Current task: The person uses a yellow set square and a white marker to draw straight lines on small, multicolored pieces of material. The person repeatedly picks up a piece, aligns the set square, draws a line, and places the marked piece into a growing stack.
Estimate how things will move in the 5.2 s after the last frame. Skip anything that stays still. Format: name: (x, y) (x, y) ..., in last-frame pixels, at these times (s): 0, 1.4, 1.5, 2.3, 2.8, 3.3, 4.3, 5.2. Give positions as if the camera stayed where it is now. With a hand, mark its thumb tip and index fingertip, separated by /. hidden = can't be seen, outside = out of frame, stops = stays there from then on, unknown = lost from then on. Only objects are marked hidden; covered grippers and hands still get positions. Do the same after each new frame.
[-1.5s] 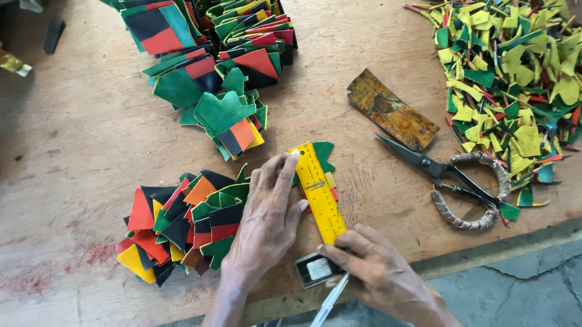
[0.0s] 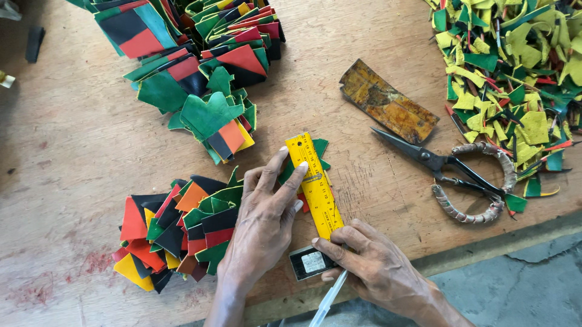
yellow set square: (320, 198) (321, 200) (320, 201) (319, 203) (321, 202) (319, 202) (369, 188) (372, 186)
white marker: (330, 298) (415, 201) (417, 172) (377, 158) (401, 209) (316, 275) (359, 261) (364, 260)
green, yellow and red striped piece: (318, 160) (320, 159) (320, 158) (319, 160) (321, 160) (320, 162) (289, 170) (222, 122)
left hand: (294, 206)/(306, 167) (310, 211)/(307, 166) (309, 211)/(310, 167) (311, 213)/(310, 169) (310, 212)/(311, 169) (308, 213)/(303, 164) (269, 182)/(260, 161) (220, 239)/(211, 206)
right hand: (325, 278)/(314, 243) (374, 198)/(352, 185) (354, 170)/(353, 160) (327, 158)/(324, 145) (346, 203)/(343, 192) (333, 289)/(316, 239) (363, 262)/(354, 222) (364, 262)/(358, 221)

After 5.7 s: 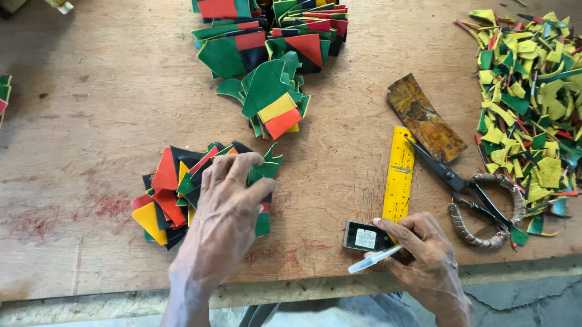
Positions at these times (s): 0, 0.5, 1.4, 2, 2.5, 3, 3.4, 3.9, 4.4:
yellow set square: (397, 189) (395, 189) (344, 201) stops
white marker: (376, 258) (374, 259) (328, 297) (327, 292) (327, 291) (328, 290) (329, 291) (330, 291) (460, 239)
green, red and black striped piece: (261, 209) (334, 177) (356, 177) (356, 176) (357, 177) (357, 177) (357, 177) (356, 176) (329, 174)
left hand: (253, 201)/(271, 186) (336, 204)/(344, 153) (321, 199)/(339, 154) (315, 204)/(348, 170) (315, 203)/(349, 171) (317, 201)/(349, 171) (325, 201)/(349, 172) (342, 216)/(351, 172) (340, 213)/(350, 169)
right hand: (373, 259)/(378, 220) (378, 263)/(377, 219) (346, 277)/(331, 243) (334, 277)/(331, 237) (340, 277)/(332, 237) (336, 278)/(332, 239) (334, 279)/(332, 239) (333, 279)/(331, 239) (417, 230)/(397, 212)

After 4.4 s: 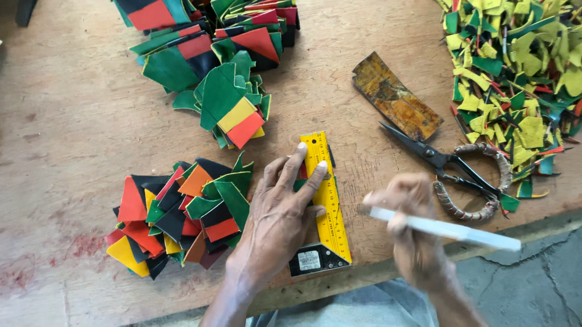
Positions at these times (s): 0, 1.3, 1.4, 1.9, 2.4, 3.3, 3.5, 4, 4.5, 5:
yellow set square: (327, 200) (330, 202) (330, 200) (329, 200) (330, 190) (374, 172) (371, 174) (372, 171) (354, 180) (320, 192)
white marker: (438, 228) (402, 172) (402, 174) (404, 182) (318, 271) (377, 255) (375, 254) (372, 252) (348, 273) (305, 279)
green, red and black striped piece: (304, 173) (304, 175) (304, 174) (302, 173) (309, 183) (325, 202) (309, 181) (311, 188) (320, 171) (307, 169)
left hand: (321, 212)/(323, 166) (322, 213)/(326, 166) (323, 213)/(325, 167) (321, 212)/(325, 167) (307, 202)/(308, 146) (309, 226)/(330, 171) (327, 200)/(289, 138) (303, 214)/(317, 170) (320, 211)/(314, 157) (302, 194)/(303, 144)
right hand: (394, 224)/(373, 208) (352, 173)/(350, 167) (353, 176)/(351, 168) (356, 186)/(353, 178) (334, 271)/(325, 236) (379, 247)/(364, 212) (376, 249)/(367, 216) (378, 244)/(364, 212) (365, 255)/(348, 228) (327, 268)/(313, 239)

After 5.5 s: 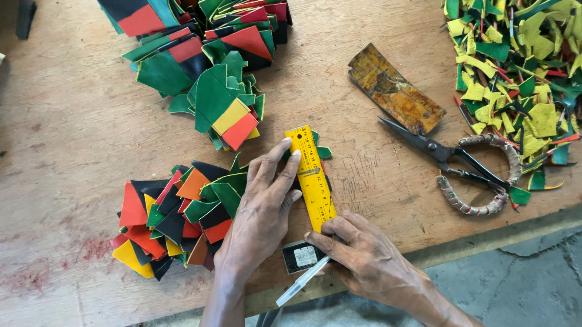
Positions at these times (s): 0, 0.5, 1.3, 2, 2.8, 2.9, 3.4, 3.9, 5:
white marker: (304, 280) (304, 281) (306, 281) (307, 281) (307, 281) (306, 279) (381, 138) (372, 145) (393, 185)
right hand: (327, 268)/(309, 237) (329, 268)/(308, 237) (331, 267)/(309, 237) (333, 266)/(309, 236) (331, 268)/(311, 236) (328, 276)/(313, 236) (338, 140)/(335, 133) (330, 147)/(328, 141) (348, 184)/(346, 178)

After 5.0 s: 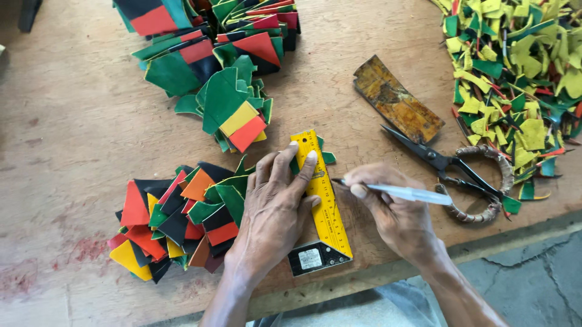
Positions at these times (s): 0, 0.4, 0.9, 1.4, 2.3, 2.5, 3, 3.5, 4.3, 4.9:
yellow set square: (324, 198) (323, 199) (344, 190) (370, 184) (373, 180) (376, 180) (377, 180) (378, 178) (375, 178) (343, 209)
white marker: (398, 191) (400, 199) (326, 264) (355, 257) (357, 252) (360, 249) (361, 249) (361, 250) (358, 252) (341, 295)
green, red and black striped piece: (326, 157) (327, 157) (312, 174) (312, 173) (292, 166) (238, 124) (255, 128) stops
green, black and orange-red patchwork piece: (222, 217) (222, 217) (222, 217) (222, 217) (222, 217) (222, 217) (222, 217) (244, 219) (303, 190) (299, 191)
left hand: (315, 204)/(313, 155) (316, 202)/(314, 155) (320, 209)/(288, 144) (319, 207)/(291, 148) (279, 176)/(267, 138) (243, 136)/(196, 74) (261, 167)/(224, 90) (243, 219)/(237, 180) (299, 207)/(290, 167) (281, 196)/(290, 162)
right hand: (354, 189)/(353, 183) (358, 197)/(356, 191) (340, 272)/(334, 235) (361, 263)/(358, 223) (361, 260)/(360, 221) (361, 256)/(360, 219) (367, 255)/(360, 217) (365, 254)/(362, 218) (365, 257)/(359, 218) (357, 292)/(338, 256)

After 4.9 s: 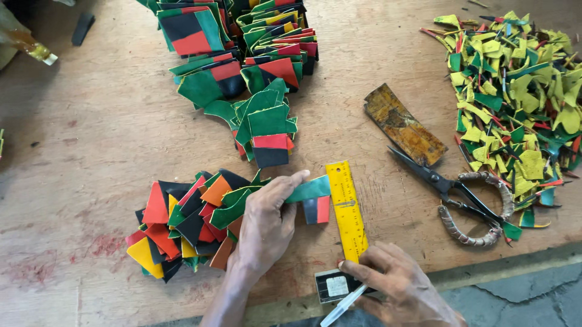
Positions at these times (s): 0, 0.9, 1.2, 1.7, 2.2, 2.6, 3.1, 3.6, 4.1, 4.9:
yellow set square: (349, 222) (349, 240) stops
white marker: (344, 305) (378, 154) (374, 166) (379, 164) (380, 167) (379, 170) (379, 170) (376, 170) (376, 172) (363, 251)
green, black and orange-red patchwork piece: (311, 197) (339, 174) (340, 169) (342, 168) (337, 167) (337, 167) (337, 167) (336, 169) (338, 172) (339, 173)
rusty brown rectangular plate: (405, 125) (363, 155) (369, 170) (366, 164) (362, 162) (359, 161) (355, 160) (354, 161) (358, 163) (381, 113)
left hand: (293, 201)/(305, 168) (315, 187)/(330, 153) (319, 190)/(330, 143) (336, 202)/(331, 133) (323, 197)/(327, 136) (312, 192)/(306, 132) (328, 210)/(315, 137) (331, 205)/(325, 143) (331, 204)/(329, 146) (332, 208)/(329, 148)
right hand: (359, 305)/(343, 266) (382, 182)/(373, 142) (378, 196)/(368, 143) (378, 193)/(374, 147) (377, 193)/(372, 146) (377, 192)/(371, 146) (374, 193)/(369, 146) (371, 194)/(367, 147) (372, 194)/(369, 150) (374, 263)/(363, 230)

